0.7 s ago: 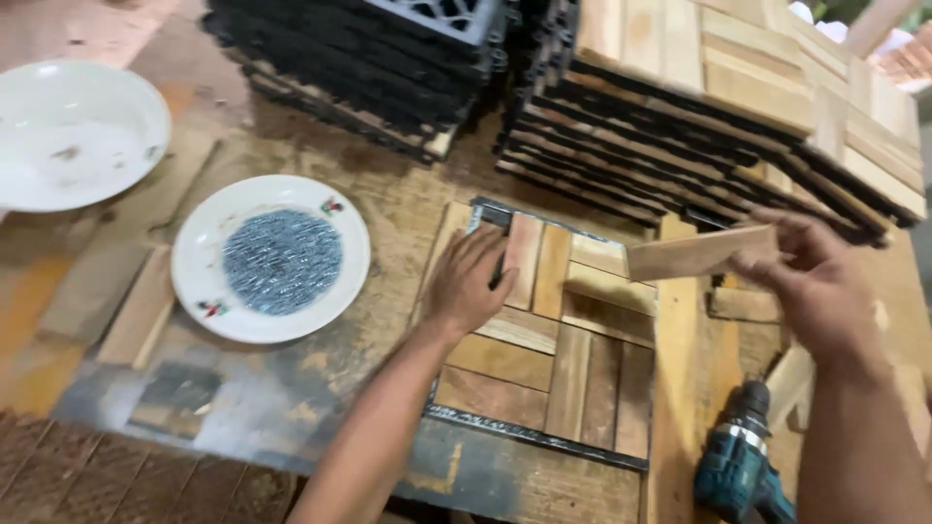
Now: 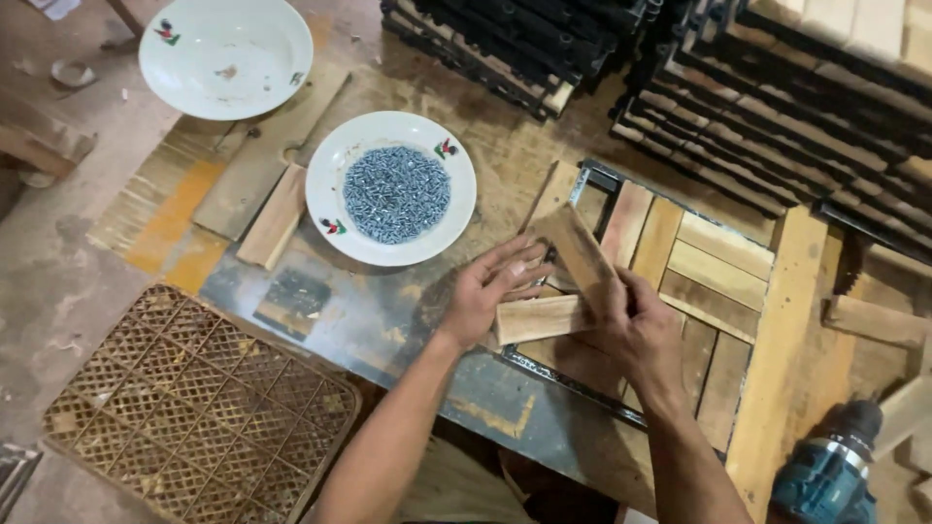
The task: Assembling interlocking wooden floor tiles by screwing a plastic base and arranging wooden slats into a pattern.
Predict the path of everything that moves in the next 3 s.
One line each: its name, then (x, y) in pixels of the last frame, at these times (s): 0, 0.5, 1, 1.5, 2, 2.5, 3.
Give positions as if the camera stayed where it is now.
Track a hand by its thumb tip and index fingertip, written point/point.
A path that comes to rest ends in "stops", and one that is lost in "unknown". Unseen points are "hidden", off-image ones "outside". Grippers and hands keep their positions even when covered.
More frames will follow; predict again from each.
tan wooden slat with dark streak: (581, 259) (599, 228) (594, 200) (593, 207) (592, 215) stops
pale wooden slat: (545, 317) (522, 317) (503, 303) (492, 296) (462, 291) (465, 299) (552, 325)
left hand: (524, 265)/(528, 234) (528, 350)/(517, 302) (512, 327)/(493, 290) (475, 291)/(468, 275) (456, 293)/(446, 254) (451, 301)/(437, 261) (508, 329)/(506, 295)
right hand: (610, 281)/(612, 269) (571, 262)/(609, 232) (568, 214)/(595, 221) (569, 191)/(604, 166) (533, 267)/(526, 246) (481, 336)/(474, 302) (559, 372)/(553, 335)

